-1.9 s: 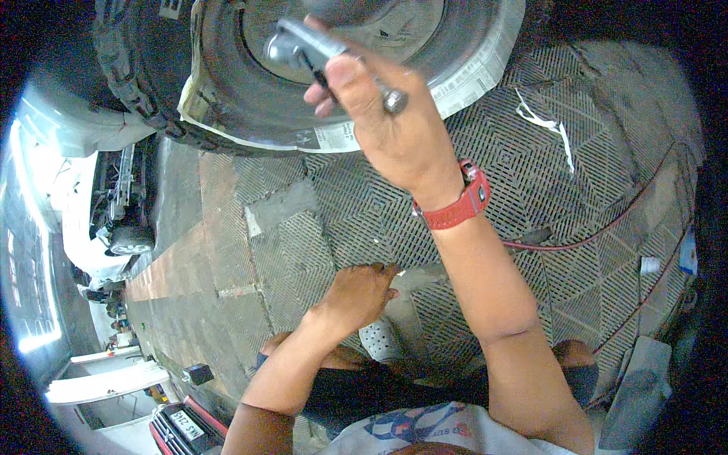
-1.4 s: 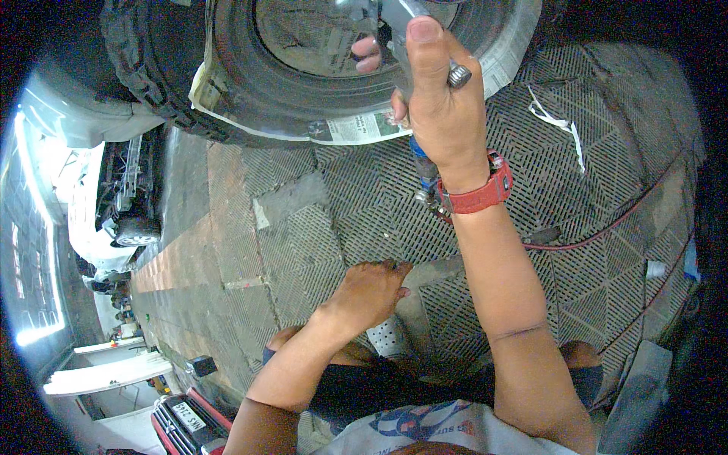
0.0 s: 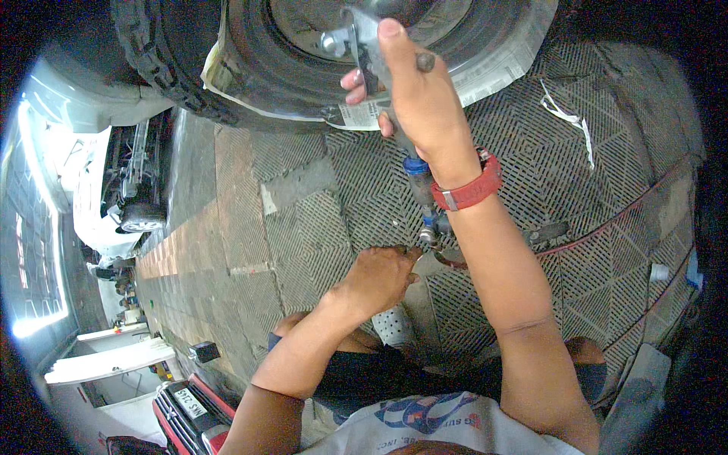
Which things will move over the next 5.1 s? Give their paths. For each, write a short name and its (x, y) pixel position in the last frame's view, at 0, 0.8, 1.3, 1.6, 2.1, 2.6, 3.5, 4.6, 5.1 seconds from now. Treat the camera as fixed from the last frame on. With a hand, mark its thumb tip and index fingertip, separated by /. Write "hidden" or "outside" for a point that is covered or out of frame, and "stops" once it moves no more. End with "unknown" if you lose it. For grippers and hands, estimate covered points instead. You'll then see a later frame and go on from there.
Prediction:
paint spray gun with metal cup: (371, 48) (386, 86) (325, 65) (327, 120) (387, 12) (531, 11) outside (528, 42) (518, 85)
right hand: (384, 23)/(351, 58) (397, 67)/(374, 95) (330, 93)/(330, 65) (321, 142)/(330, 107) (413, 3)/(359, 25) (559, 17)/(494, 9) outside (553, 50)/(502, 31) (541, 87)/(505, 75)

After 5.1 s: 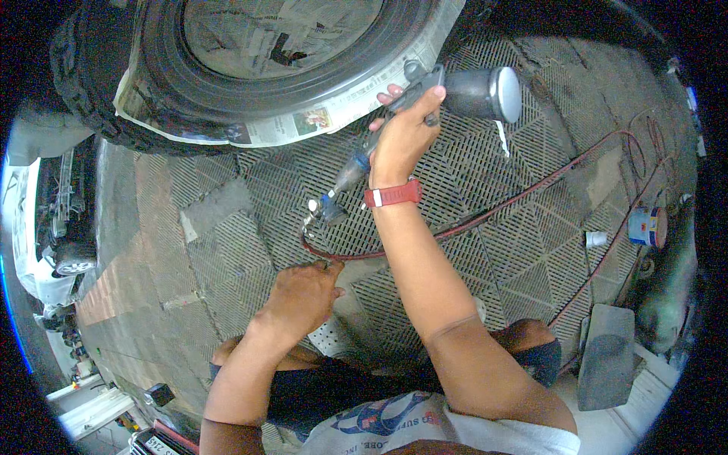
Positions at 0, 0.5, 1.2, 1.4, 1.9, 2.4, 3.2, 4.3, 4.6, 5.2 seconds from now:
paint spray gun with metal cup: (421, 89) (446, 39) (379, 82) (403, 52) (373, 52) (375, 33) (378, 68) (393, 104) (343, 130) (335, 125)
left hand: (341, 292)/(336, 268) (352, 293)/(351, 275) (372, 229)/(371, 221) (373, 233)/(373, 224) (373, 229)/(375, 224) (373, 232)/(376, 224) (367, 233)/(368, 224) (359, 233)/(362, 228) (365, 224)/(368, 215) (363, 222)/(368, 212)
right hand: (444, 87)/(409, 80) (470, 38)/(423, 39) (369, 78)/(380, 93) (390, 45)/(400, 70) (354, 49)/(385, 61) (364, 23)/(379, 59) (369, 59)/(376, 93) (387, 92)/(387, 117) (340, 125)/(339, 143) (332, 119)/(331, 141)

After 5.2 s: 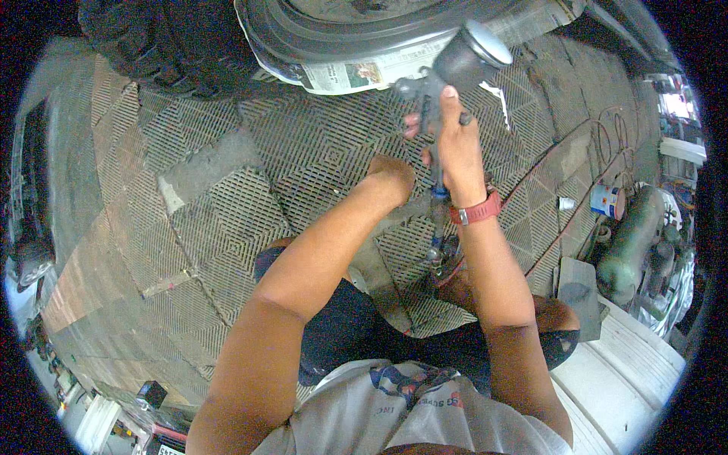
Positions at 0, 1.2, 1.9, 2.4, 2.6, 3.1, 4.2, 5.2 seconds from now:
paint spray gun with metal cup: (436, 91) (556, 84) (586, 76) (581, 64) (584, 69) (568, 73) (487, 40) (466, 39)
left hand: (403, 179)/(403, 169) (400, 191)/(390, 180) (394, 179)/(390, 172) (350, 208)/(342, 197) (355, 229)/(344, 215) (379, 230)/(368, 216) (364, 233)/(359, 213) (365, 229)/(356, 215)
right hand: (447, 87)/(417, 102) (580, 90)/(537, 70) (610, 90)/(564, 58) (617, 79)/(562, 27) (607, 80)/(560, 40) (589, 90)/(545, 55) (515, 76)/(454, 34) (497, 58)/(432, 57)

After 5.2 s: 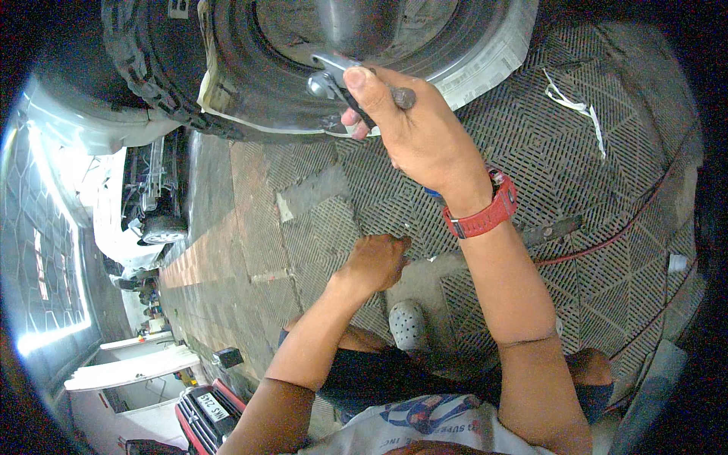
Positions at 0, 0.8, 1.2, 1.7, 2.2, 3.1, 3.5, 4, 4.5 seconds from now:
paint spray gun with metal cup: (339, 71) (406, 91) (369, 69) (399, 70) (495, 56) (485, 61) (502, 80) (445, 121) (534, 84)
left hand: (401, 262)/(398, 248) (406, 261)/(403, 248) (401, 259)/(405, 248) (416, 260)/(422, 243) (425, 258)/(431, 245) (433, 244)/(435, 236) (443, 249)/(441, 236) (432, 243)/(432, 239) (432, 241)/(435, 235)
right hand: (347, 76)/(344, 96) (409, 79)/(400, 103) (370, 46)/(360, 80) (398, 42)/(393, 80) (490, 45)/(490, 65) (483, 44)/(482, 78) (499, 74)/(499, 95) (440, 116)/(440, 131) (537, 80)/(524, 90)

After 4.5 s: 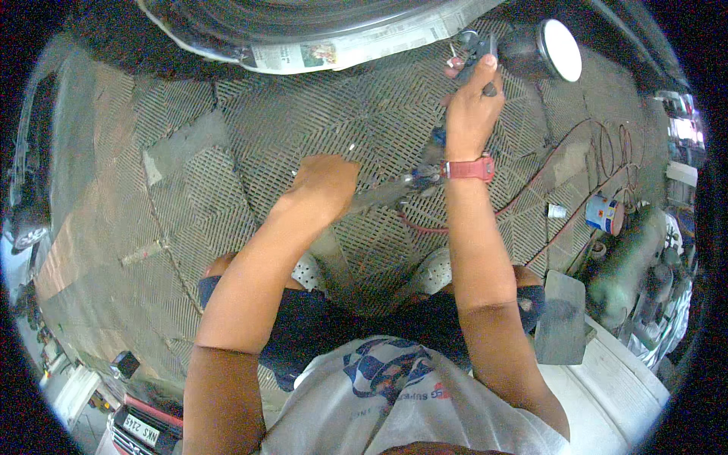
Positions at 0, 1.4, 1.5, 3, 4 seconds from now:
paint spray gun with metal cup: (478, 57) (508, 1) outside (485, 5) outside
left hand: (340, 184)/(340, 179) (300, 174)/(302, 164) (297, 174)/(301, 165) (290, 195)/(293, 180) (289, 197)/(291, 183)
right hand: (488, 55)/(463, 58) (561, 12)/outside (555, 6)/outside (508, 10)/outside outside

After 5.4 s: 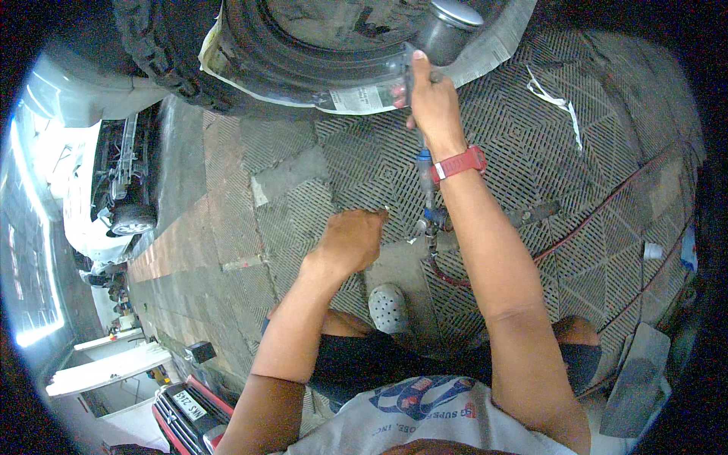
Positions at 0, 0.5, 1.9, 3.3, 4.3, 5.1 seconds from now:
paint spray gun with metal cup: (411, 63) (420, 72) (504, 42) outside (332, 49) (377, 90)
left hand: (373, 233)/(380, 217) (373, 231)/(381, 219) (393, 225)/(397, 212) (386, 230)/(396, 215) (386, 229)/(388, 219) (392, 235)/(393, 226)
right hand: (416, 53)/(403, 74) (430, 64)/(411, 85) (509, 42)/(488, 49) outside (345, 46)/(328, 77) (388, 75)/(369, 102)

